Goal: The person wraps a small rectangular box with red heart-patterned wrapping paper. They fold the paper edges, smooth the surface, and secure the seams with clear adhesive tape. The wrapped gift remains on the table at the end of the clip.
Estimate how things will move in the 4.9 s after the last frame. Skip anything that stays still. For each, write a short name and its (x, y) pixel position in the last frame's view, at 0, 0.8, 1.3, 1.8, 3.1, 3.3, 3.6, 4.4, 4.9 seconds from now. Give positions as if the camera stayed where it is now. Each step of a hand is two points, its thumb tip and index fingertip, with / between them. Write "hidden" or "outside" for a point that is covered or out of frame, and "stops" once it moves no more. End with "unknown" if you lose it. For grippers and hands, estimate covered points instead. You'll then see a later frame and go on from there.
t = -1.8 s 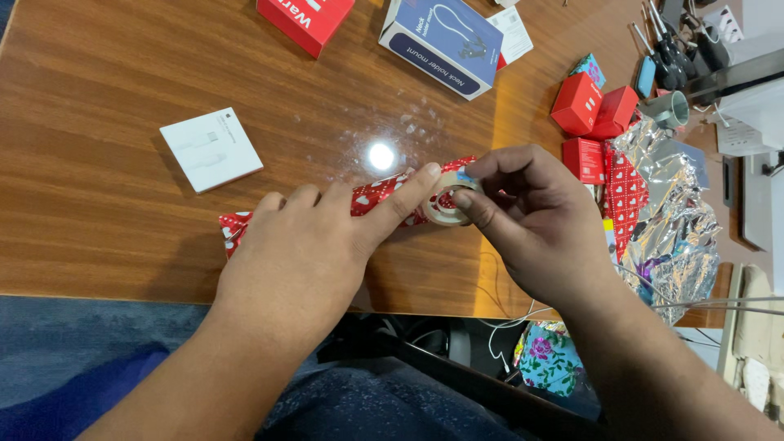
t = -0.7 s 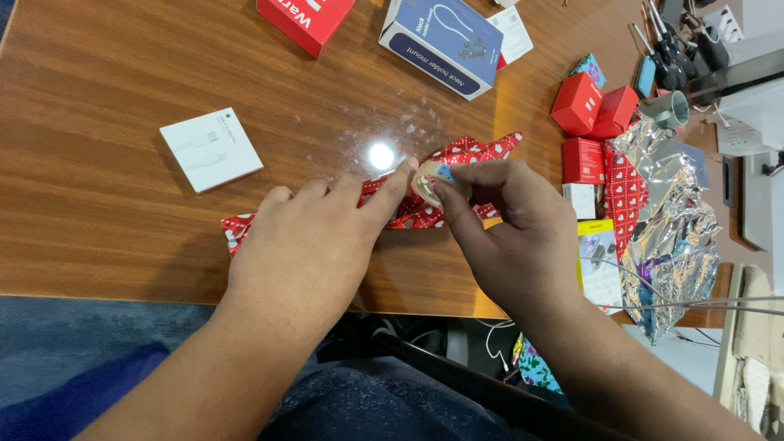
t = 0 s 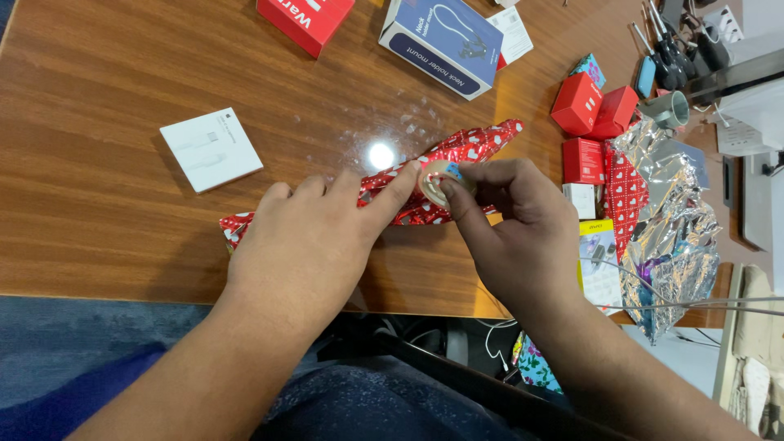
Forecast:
red heart-patterned wrapping paper: (382, 190) (380, 187) (395, 192) (410, 194) (396, 196) (384, 184) (395, 199) (398, 181) (405, 170)
roll of clear tape: (441, 184) (447, 178) (455, 189) (536, 133) (435, 180) (438, 179) (433, 179) (424, 204) (408, 201)
left hand: (352, 250)/(409, 159) (347, 234)/(396, 165) (362, 238)/(386, 145) (347, 227)/(405, 151) (364, 232)/(398, 139) (353, 235)/(425, 155) (365, 240)/(396, 151) (366, 228)/(381, 145) (366, 225)/(378, 141)
right hand: (449, 190)/(468, 179) (452, 182)/(472, 172) (457, 195)/(483, 181) (555, 117)/(583, 114) (438, 171)/(455, 165) (438, 170)/(451, 165) (434, 171)/(448, 167) (427, 222)/(451, 221) (402, 226)/(426, 222)

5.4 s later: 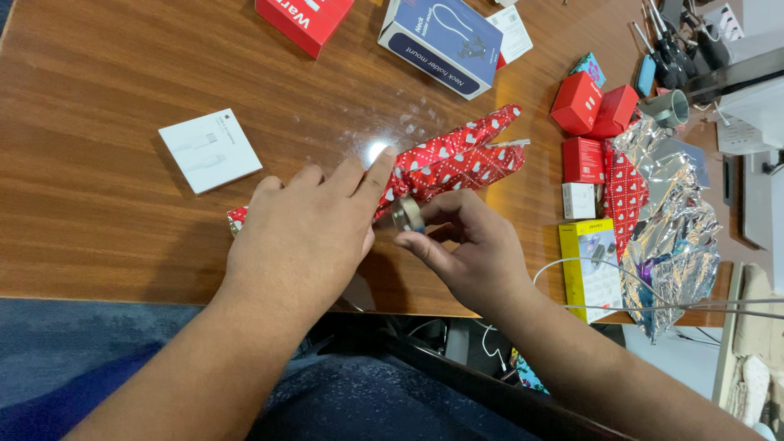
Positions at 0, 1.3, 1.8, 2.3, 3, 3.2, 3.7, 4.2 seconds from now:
red heart-patterned wrapping paper: (404, 175) (391, 177) (393, 169) (389, 162) (389, 154) (391, 160) (390, 158) (381, 139)
roll of clear tape: (408, 216) (417, 226) (411, 231) (406, 245) (448, 293) (462, 298) (487, 257) (504, 229)
left hand: (368, 234)/(384, 146) (354, 233)/(400, 189) (359, 223)/(388, 193) (354, 212)/(380, 182) (357, 206)/(383, 180) (362, 205)/(387, 178) (359, 198)/(380, 172) (344, 185)/(364, 162)
right hand: (406, 240)/(426, 218) (436, 203)/(417, 200) (435, 204)/(413, 203) (426, 213)/(404, 216) (448, 250)/(434, 268) (462, 257)/(448, 269) (471, 243)/(467, 236) (513, 196)/(503, 193)

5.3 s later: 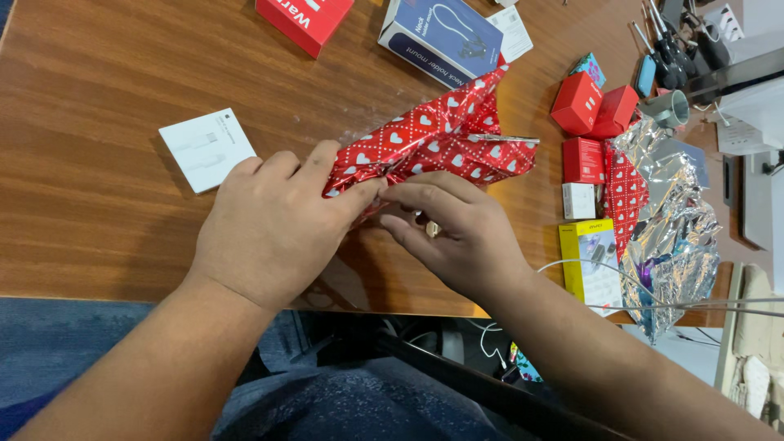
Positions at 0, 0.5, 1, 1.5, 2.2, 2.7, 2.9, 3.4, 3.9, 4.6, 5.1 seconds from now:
red heart-patterned wrapping paper: (392, 157) (390, 149) (390, 177) (390, 167) (385, 200) (396, 209) (396, 209) (381, 210) (369, 231) (367, 243) (373, 224)
strip of clear tape: hidden hidden (439, 159) (472, 106) (438, 143) (465, 121) hidden hidden hidden hidden hidden
left hand: (350, 208)/(374, 179) (362, 208)/(389, 163) (360, 210)/(388, 120) (344, 215)/(387, 183) (353, 242)/(408, 199) (380, 252)/(368, 222) (391, 237)/(363, 226) (351, 189)/(310, 203) (320, 193)/(313, 186) (326, 196)/(318, 183) (388, 300)/(391, 220)
right hand: (386, 225)/(390, 196) (398, 198)/(399, 179) (498, 138)/(491, 137) (515, 104)/(518, 101) (475, 130)/(487, 120) (473, 133)/(490, 118) (463, 131)/(477, 116) (462, 129)/(474, 119) (446, 134)/(459, 126) (430, 133)/(440, 126) (433, 136)/(441, 127)

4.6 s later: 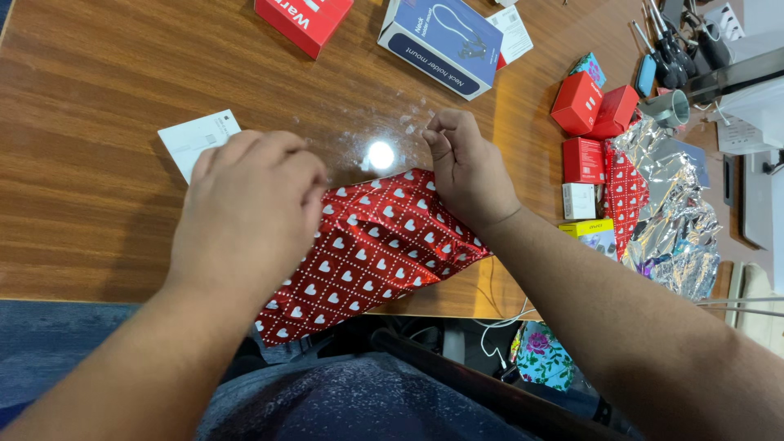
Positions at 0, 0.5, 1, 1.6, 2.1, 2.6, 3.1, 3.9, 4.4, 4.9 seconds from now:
red heart-patterned wrapping paper: (368, 245) (373, 226) (380, 209) (378, 227) (380, 243) (372, 256) (368, 256) (382, 228) (379, 226) (373, 209)
left hand: (325, 199)/(318, 187) (388, 302)/(391, 222) (385, 269)/(377, 203) (382, 276)/(362, 178) (385, 285)/(334, 211) (352, 256)/(295, 234) (328, 266)/(258, 283) (351, 218)/(336, 212) (342, 192)/(330, 188) (332, 193)/(340, 190)
right hand: (429, 135)/(438, 128) (432, 138)/(440, 129) (406, 191)/(404, 179) (396, 191)/(394, 178) (408, 208)/(396, 189) (412, 209)/(403, 191) (406, 204)/(403, 192) (429, 182)/(431, 178) (435, 185)/(438, 178) (475, 151)/(484, 146)

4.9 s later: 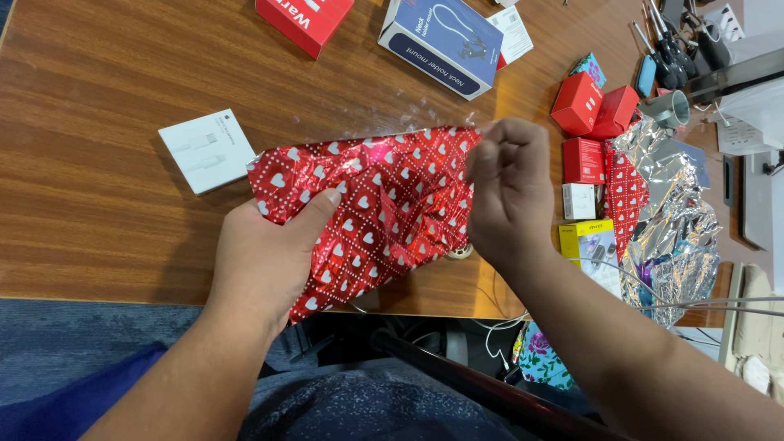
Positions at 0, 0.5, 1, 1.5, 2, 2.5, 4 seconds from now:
red heart-patterned wrapping paper: (374, 208) (393, 245) (384, 190) (371, 193) (367, 196) (361, 202) (361, 203)
left hand: (333, 192)/(341, 190) (367, 251)/(365, 230) (355, 256)/(364, 202) (329, 277)/(320, 261) (314, 279)/(307, 262) (300, 285)/(290, 265) (294, 304)/(285, 288)
right hand: (476, 151)/(485, 146) (397, 183)/(402, 169) (402, 177)/(410, 161) (362, 242)/(356, 223) (369, 224)/(366, 207) stops

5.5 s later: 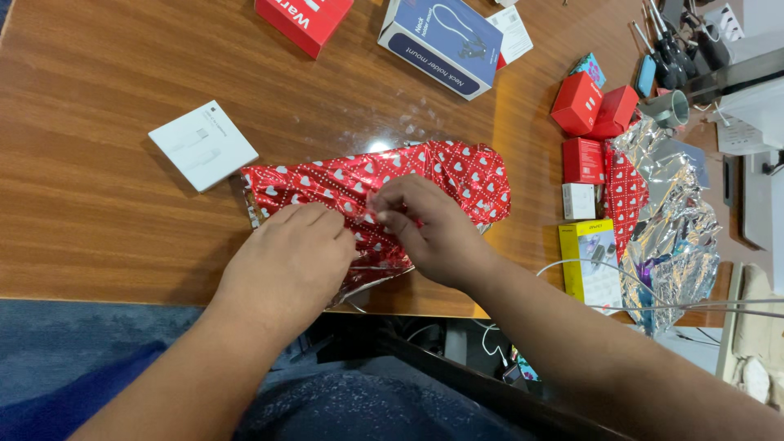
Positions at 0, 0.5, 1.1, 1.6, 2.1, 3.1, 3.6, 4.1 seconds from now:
red heart-patterned wrapping paper: (368, 202) (379, 208) (379, 199) (378, 207) (391, 209) stops
left hand: (340, 258)/(338, 252) (369, 253)/(376, 194) (386, 236)/(382, 224) (394, 226)/(385, 201) (375, 222)/(374, 211) (407, 209)/(391, 217) (383, 183)/(385, 200) (386, 195)/(392, 211)
right hand: (382, 217)/(381, 211) (400, 229)/(393, 221) (403, 214)/(393, 216) (404, 209)/(398, 216) (433, 195)/(422, 203) (405, 244)/(400, 195) (429, 226)/(410, 225) (419, 244)/(410, 187)

